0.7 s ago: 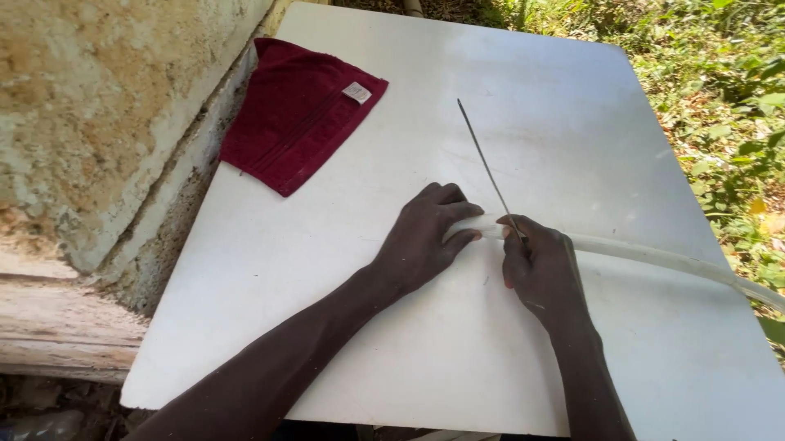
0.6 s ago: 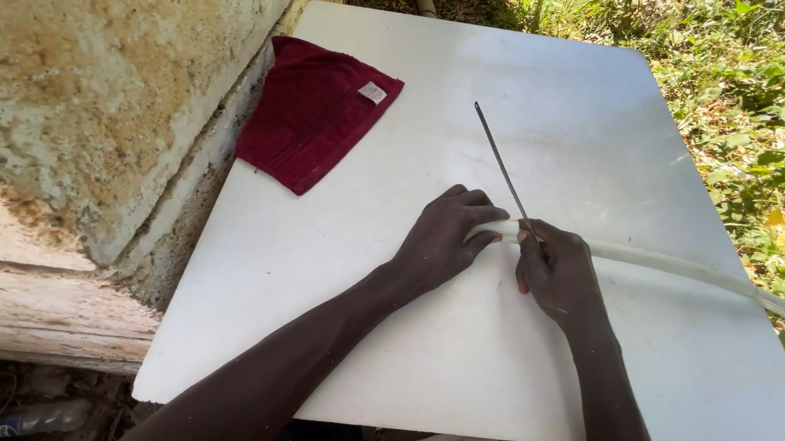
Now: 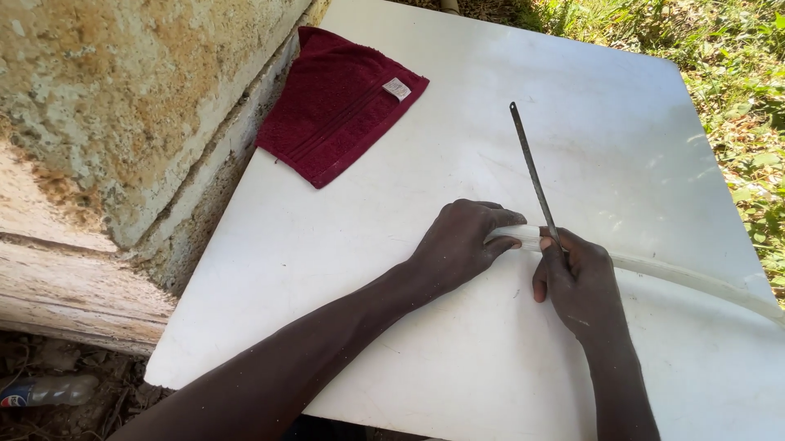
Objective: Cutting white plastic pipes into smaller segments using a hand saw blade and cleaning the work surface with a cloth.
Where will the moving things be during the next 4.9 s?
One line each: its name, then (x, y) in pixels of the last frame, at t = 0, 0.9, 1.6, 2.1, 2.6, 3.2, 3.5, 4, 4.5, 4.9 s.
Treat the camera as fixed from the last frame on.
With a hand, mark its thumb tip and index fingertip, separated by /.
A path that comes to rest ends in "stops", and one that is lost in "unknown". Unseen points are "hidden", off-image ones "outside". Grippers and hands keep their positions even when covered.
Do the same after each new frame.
thin metal hacksaw blade: (535, 178) (535, 251) (535, 256) (535, 271) (535, 256) (535, 261) (535, 264) (534, 264) (530, 240) (529, 239)
long curved white plastic pipe: (650, 267) (677, 274) (679, 279) (675, 282) (671, 286) (676, 296) (674, 297) (674, 293) (673, 283) (676, 282)
left hand: (516, 245)/(522, 225) (516, 244)/(520, 220) (514, 243)/(520, 224) (520, 246)/(522, 224) (519, 247)/(520, 228) (521, 271)/(510, 246) (516, 263)/(518, 251) (514, 266)/(505, 254) (514, 268)/(503, 260) (517, 266)/(508, 261)
right hand: (548, 243)/(531, 242) (545, 332)/(539, 330) (545, 330)/(536, 334) (542, 354)/(540, 361) (544, 336)/(533, 344) (546, 344)/(533, 352) (544, 349)/(548, 316) (541, 346)/(539, 331) (538, 315)/(537, 294) (540, 310)/(535, 296)

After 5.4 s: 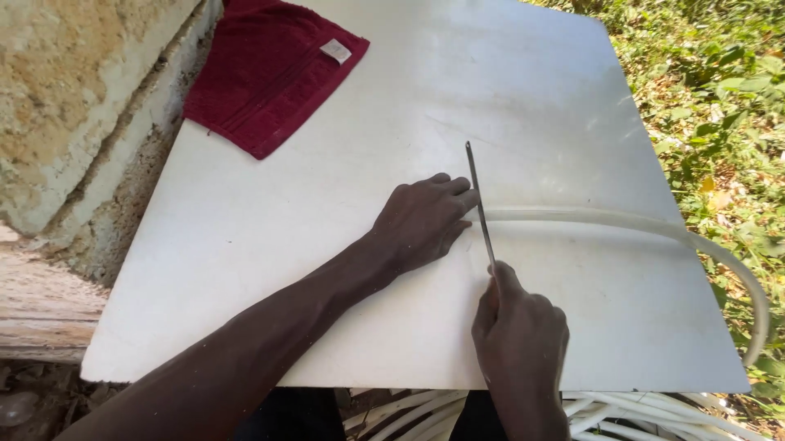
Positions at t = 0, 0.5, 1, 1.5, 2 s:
thin metal hacksaw blade: (481, 213) (485, 224) (475, 185) (477, 205) (475, 202)
right hand: (501, 288)/(495, 273) (502, 299)/(499, 279) (488, 249)/(483, 236) (491, 271)/(492, 240) (494, 284)/(483, 222)

